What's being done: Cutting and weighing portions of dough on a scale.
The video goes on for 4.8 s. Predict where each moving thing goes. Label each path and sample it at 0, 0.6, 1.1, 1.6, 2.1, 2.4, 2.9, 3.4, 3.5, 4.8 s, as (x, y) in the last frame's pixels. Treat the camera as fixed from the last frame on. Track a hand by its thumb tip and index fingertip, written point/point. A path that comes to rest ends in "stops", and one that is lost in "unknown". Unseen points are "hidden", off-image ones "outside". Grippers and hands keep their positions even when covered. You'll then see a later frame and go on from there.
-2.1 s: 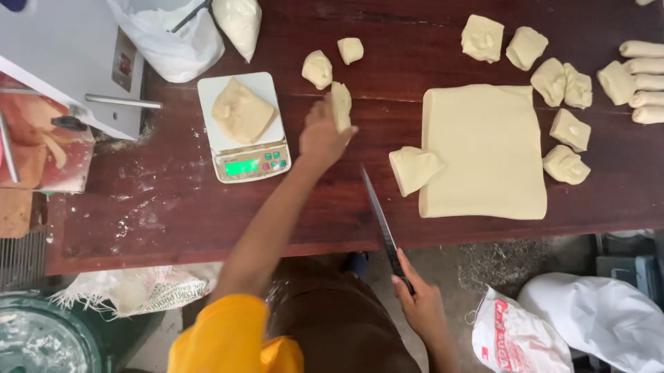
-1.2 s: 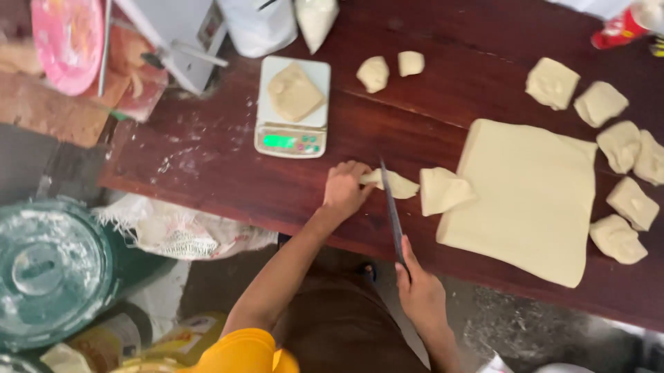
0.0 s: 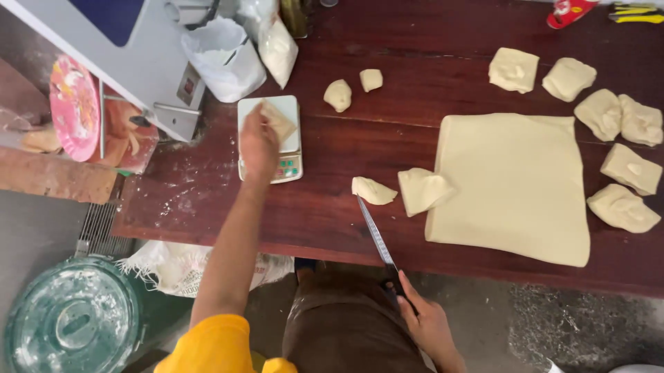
long kitchen knife: (382, 249) (390, 223) (363, 218) (349, 196) (372, 254) (368, 243) (392, 238) (366, 216) (359, 210) (366, 232)
narrow dough strip: (373, 191) (375, 178) (357, 183) (354, 176) (363, 184) (363, 184) (359, 181) (358, 184) (356, 179) (354, 171)
left hand: (267, 127)/(264, 107) (355, 187)/(360, 164) (342, 194)/(336, 178) (337, 188)/(333, 183) (297, 168)/(293, 160) (265, 127)/(256, 117) (353, 201)/(348, 182) (348, 201)/(344, 173) (342, 192)/(339, 171) (260, 125)/(257, 113)
right hand: (399, 299)/(402, 271) (389, 272)/(401, 248) (371, 266)/(375, 240) (359, 232)/(362, 205) (382, 306)/(388, 279) (379, 299)/(384, 271) (403, 289)/(407, 262) (367, 263)/(377, 236) (360, 256)/(370, 229) (381, 280)/(383, 253)

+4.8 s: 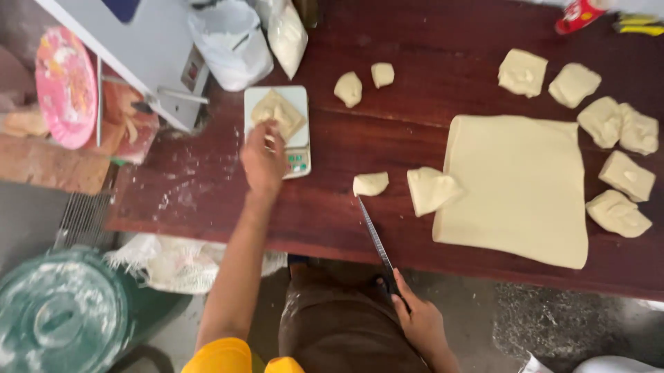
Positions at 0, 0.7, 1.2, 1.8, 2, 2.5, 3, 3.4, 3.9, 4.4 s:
long kitchen knife: (379, 247) (378, 240) (389, 243) (369, 231) (363, 233) (356, 211) (372, 232) (371, 220) (387, 229) (440, 201)
squarish dough portion: (278, 114) (278, 114) (278, 114) (278, 114) (278, 114) (278, 114) (278, 114) (282, 123) (244, 123) (362, 136)
narrow dough strip: (370, 183) (370, 183) (370, 201) (368, 195) (356, 190) (364, 194) (357, 193) stops
left hand: (276, 134)/(273, 121) (326, 178)/(327, 159) (357, 210)/(356, 190) (352, 201)/(350, 192) (345, 195)/(344, 190) (352, 198)/(348, 196) (336, 192)/(339, 177) (297, 142)/(290, 113) (219, 111)/(237, 105) (357, 117)/(363, 120)
right hand: (394, 297)/(397, 270) (380, 287)/(390, 263) (400, 289)/(405, 261) (375, 281)/(380, 252) (367, 280)/(375, 253) (358, 253)/(366, 228) (381, 279)/(387, 252) (379, 266)/(388, 239) (382, 276)/(395, 251) (433, 249)/(445, 225)

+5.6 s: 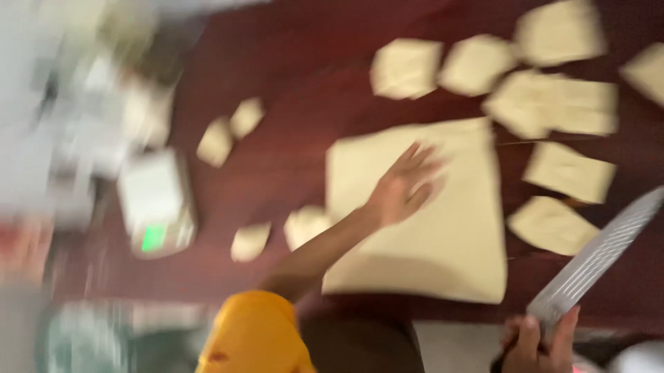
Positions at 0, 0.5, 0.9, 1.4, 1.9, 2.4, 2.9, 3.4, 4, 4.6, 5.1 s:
long kitchen knife: (576, 280) (312, 224) (337, 291) (352, 267) (310, 285) (298, 315) (282, 275) (341, 322) (305, 280) (307, 295) (348, 310)
narrow dough strip: (250, 241) (250, 241) (250, 241) (250, 241) (248, 240) (210, 185) stops
wedge-shaped dough portion: (308, 226) (308, 226) (301, 232) (288, 273) (273, 291) (271, 293) (282, 286) (263, 309) (102, 216) (29, 245) (29, 245)
small dough offcut: hidden hidden hidden hidden hidden hidden (291, 270) (291, 270) (291, 270) (291, 270) (257, 256)
left hand: (428, 186)/(441, 161) (224, 264)/(206, 237) (302, 234)/(288, 207) (278, 285)/(267, 269) (243, 252)/(243, 231) (262, 284)/(252, 256) (281, 268)/(266, 253) (269, 285)/(257, 266) (118, 185)/(123, 178) (253, 272)/(253, 246) (255, 265)/(244, 252)
right hand: (527, 318)/(565, 301) (310, 282)/(323, 252) (318, 337)/(339, 312) (350, 318)/(357, 296) (313, 347)/(323, 320) outside/(307, 352) (310, 318)/(294, 291) outside/(360, 358) (292, 328)/(317, 302) (288, 344)/(313, 322) (337, 358)/(355, 332)

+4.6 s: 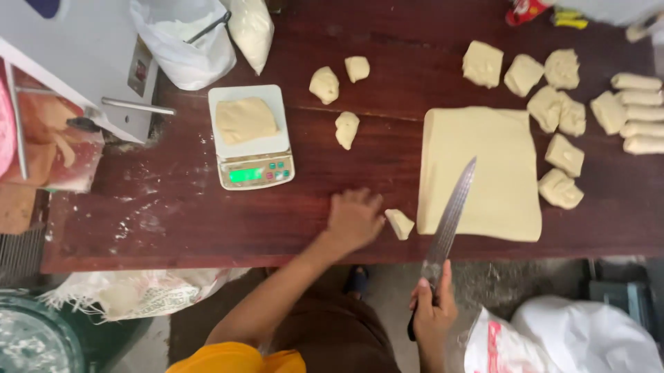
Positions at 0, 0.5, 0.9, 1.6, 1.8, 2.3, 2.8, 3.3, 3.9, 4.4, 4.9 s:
long kitchen knife: (444, 236) (468, 254) (421, 236) (379, 210) (380, 236) (384, 243) (386, 223) (420, 237) (377, 227) (362, 211) (379, 252)
small dough offcut: (399, 223) (398, 201) (382, 205) (386, 205) (382, 208) (382, 208) (382, 208) (379, 217) (364, 197) (363, 196) (366, 203)
left hand: (381, 220)/(378, 198) (393, 211)/(389, 196) (372, 223)/(369, 194) (372, 212)/(369, 204) (356, 212)/(352, 204) (267, 126)/(260, 115) (283, 140)/(255, 113) (383, 227)/(386, 206) (358, 211)/(352, 189) (356, 206)/(354, 201) (278, 164)/(274, 151)
right hand: (424, 282)/(447, 261) (456, 299)/(471, 274) (423, 285)/(437, 259) (385, 259)/(390, 233) (398, 286)/(397, 257) (399, 293)/(402, 267) (394, 281)/(402, 256) (426, 289)/(433, 261) (386, 275)/(390, 248) (370, 252)/(372, 227) (399, 299)/(398, 272)

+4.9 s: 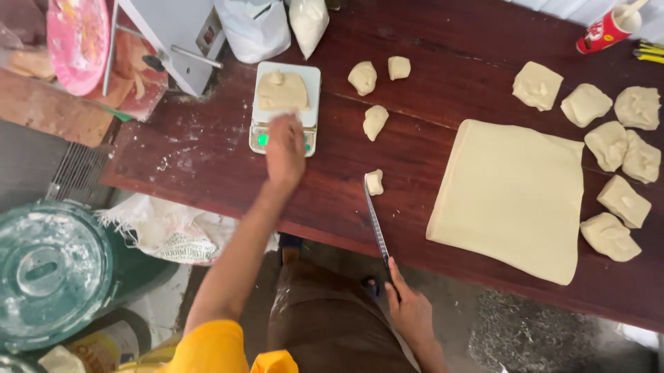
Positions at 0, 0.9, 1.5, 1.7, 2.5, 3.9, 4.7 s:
long kitchen knife: (379, 236) (401, 239) (382, 227) (370, 222) (370, 221) (372, 206) (373, 224)
small dough offcut: (373, 182) (374, 186) (360, 197) (364, 193) (365, 190) (369, 184) (371, 177)
left hand: (297, 129)/(296, 115) (373, 192)/(379, 169) (355, 200)/(348, 190) (355, 197)/(351, 189) (355, 188)/(352, 180) (354, 189)/(352, 180) (278, 90)/(270, 72)
right hand: (388, 286)/(392, 259) (393, 275)/(409, 252) (390, 272)/(396, 247) (376, 268)/(380, 241) (376, 263)/(380, 237) (374, 250)/(381, 225) (371, 274)/(383, 248)

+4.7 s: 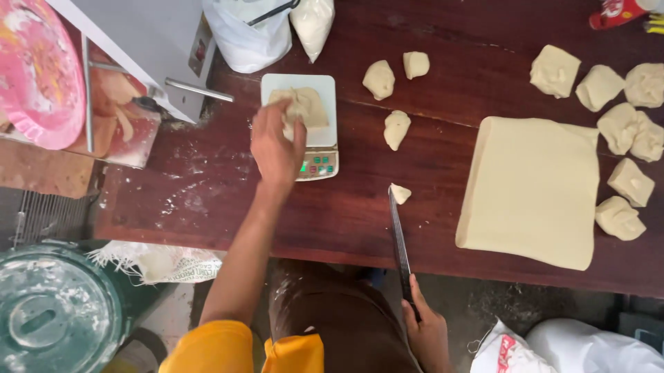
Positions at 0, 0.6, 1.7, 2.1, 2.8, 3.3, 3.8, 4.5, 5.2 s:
long kitchen knife: (400, 249) (423, 255) (395, 249) (391, 232) (390, 244) (389, 228) (450, 215) (528, 257) (478, 206)
wedge-shaped dough portion: (301, 108) (301, 108) (301, 108) (301, 108) (301, 108) (304, 108) (349, 106) (553, 71) (597, 97)
small dough offcut: (400, 193) (400, 193) (388, 204) (392, 201) stops
left hand: (298, 120)/(288, 101) (371, 217)/(369, 183) (381, 213)/(379, 202) (382, 210)/(381, 204) (322, 154)/(324, 141) (301, 119)/(300, 98) (296, 93)/(307, 81) (538, 81)/(546, 68) (366, 196)/(363, 178)
right hand: (404, 303)/(413, 275) (426, 303)/(436, 276) (395, 297)/(404, 270) (394, 278)/(402, 253) (407, 297)/(409, 269) (397, 279)/(405, 249) (449, 262)/(465, 236) (522, 290)/(533, 280) (472, 247)/(482, 224)

